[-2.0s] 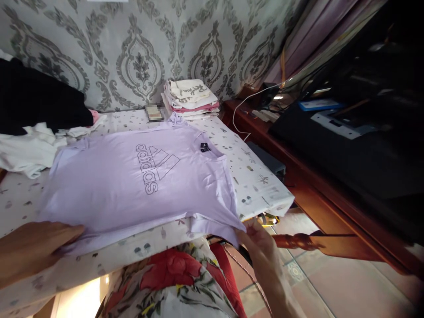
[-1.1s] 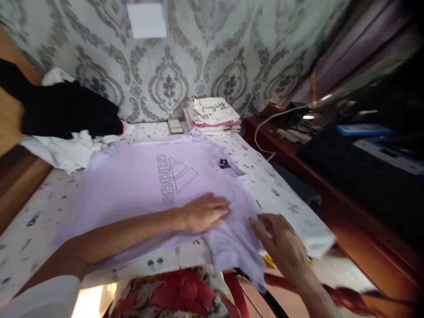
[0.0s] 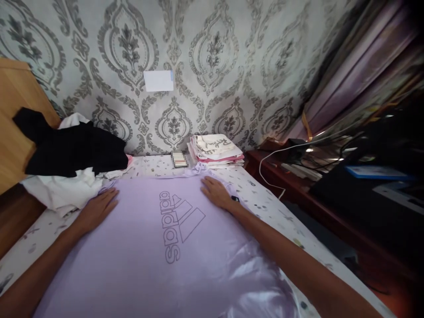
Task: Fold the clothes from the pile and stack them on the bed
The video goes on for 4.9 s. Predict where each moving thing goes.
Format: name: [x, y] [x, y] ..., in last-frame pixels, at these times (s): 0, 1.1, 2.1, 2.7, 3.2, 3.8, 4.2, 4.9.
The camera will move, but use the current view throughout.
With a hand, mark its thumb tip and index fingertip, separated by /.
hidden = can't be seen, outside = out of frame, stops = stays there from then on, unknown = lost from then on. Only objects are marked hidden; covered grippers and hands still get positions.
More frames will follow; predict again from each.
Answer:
lavender Adidas T-shirt: [162, 234] [164, 236] [160, 241] [168, 245] [166, 245] [170, 244] [169, 246] [162, 246]
left hand: [116, 202]/[118, 193] [105, 182]/[111, 181] [92, 213]/[98, 208] [102, 198]/[113, 191] [64, 217]/[72, 216] [85, 202]/[85, 202] [105, 219]/[108, 213] unknown
right hand: [201, 190]/[199, 182] [199, 168]/[199, 167] [222, 183]/[222, 186] [216, 178]/[217, 180] [214, 185]/[217, 184] unknown

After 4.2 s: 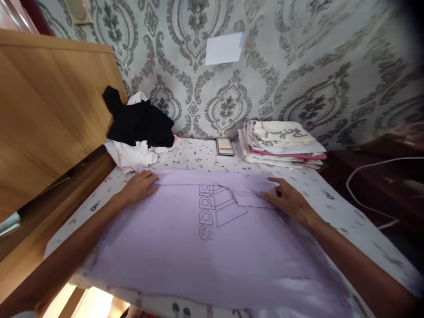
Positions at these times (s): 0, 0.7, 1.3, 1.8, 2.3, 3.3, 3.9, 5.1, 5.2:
lavender Adidas T-shirt: [204, 225] [198, 222] [197, 224] [195, 224] [205, 230] [200, 231] [200, 236] [203, 232] [203, 232]
right hand: [262, 190]/[265, 180] [274, 204]/[272, 197] [289, 191]/[285, 192] [288, 184]/[284, 184] [269, 185]/[266, 181] [268, 186]/[263, 181] [306, 201]/[290, 192] [289, 199]/[277, 195] [285, 200]/[277, 195]

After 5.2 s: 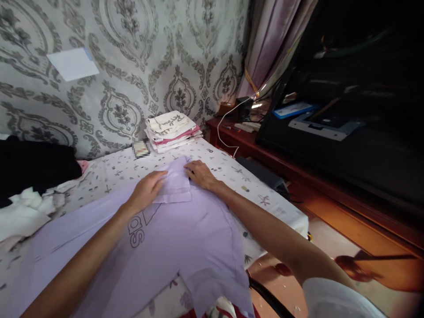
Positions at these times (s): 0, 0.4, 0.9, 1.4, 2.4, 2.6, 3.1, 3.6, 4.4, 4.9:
lavender Adidas T-shirt: [134, 240] [136, 238] [133, 244] [125, 241] [114, 236] [112, 222] [133, 220] [144, 215] [135, 214] [138, 215]
left hand: [165, 181]/[170, 174] [184, 204]/[188, 187] [182, 209]/[186, 192] [138, 285]/[152, 254] [54, 303]/[77, 276] unknown
right hand: [186, 170]/[183, 169] [186, 174]/[184, 169] [175, 167]/[175, 159] [224, 207]/[220, 196] [201, 212]/[209, 221] [181, 169]/[182, 178] [212, 194]/[210, 192] [214, 195]/[217, 200] [216, 190]/[210, 187] [171, 207]/[168, 192]

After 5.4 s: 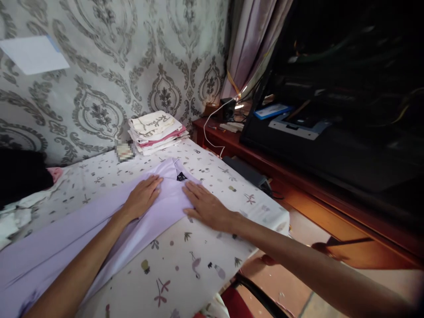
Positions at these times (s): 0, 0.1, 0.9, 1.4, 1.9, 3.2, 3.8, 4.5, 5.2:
lavender Adidas T-shirt: [123, 225] [122, 223] [105, 236] [111, 231] [113, 230] [110, 232] [112, 229] [109, 228] [103, 231]
left hand: [159, 189]/[161, 179] [160, 189]/[162, 179] [72, 239]/[75, 240] [17, 313]/[24, 301] outside [128, 193]/[126, 194] [9, 294]/[12, 291] outside [37, 279]/[41, 251]
right hand: [182, 211]/[180, 189] [190, 212]/[187, 188] [138, 206]/[132, 203] [128, 205]/[129, 199] [139, 189]/[137, 185] [159, 171]/[158, 172] [137, 196]/[135, 191] [135, 202]/[133, 195] [170, 188]/[162, 183]

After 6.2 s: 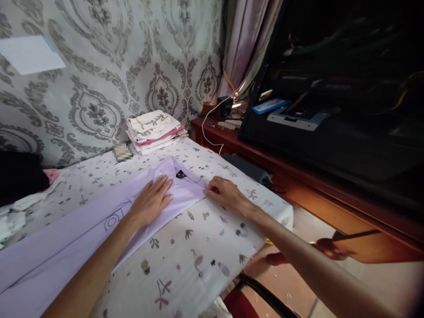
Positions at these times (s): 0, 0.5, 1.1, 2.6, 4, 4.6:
lavender Adidas T-shirt: [114, 223] [108, 226] [118, 223] [115, 220] [133, 209] [137, 209]
left hand: [172, 196]/[172, 181] [170, 196]/[170, 180] [44, 238]/[53, 223] [7, 227]/outside [114, 230]/[120, 211] [109, 185]/[113, 187]
right hand: [206, 191]/[210, 195] [193, 187]/[185, 186] [142, 207]/[138, 195] outside [121, 248]/[122, 243] [124, 242]/[120, 239]

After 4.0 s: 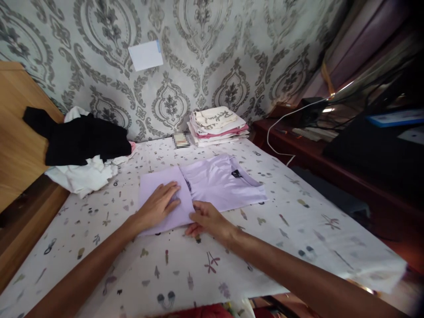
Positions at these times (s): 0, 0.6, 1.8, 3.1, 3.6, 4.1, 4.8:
lavender Adidas T-shirt: [195, 190] [195, 191] [194, 191] [222, 183] [229, 183] [228, 183] [220, 183]
left hand: [178, 200]/[181, 188] [174, 165]/[175, 167] [157, 185]/[158, 175] [216, 168]/[211, 159] [235, 173]/[230, 161] [240, 177]/[234, 165] [210, 166]/[209, 161]
right hand: [185, 215]/[187, 212] [187, 212]/[184, 209] [163, 210]/[164, 193] unknown

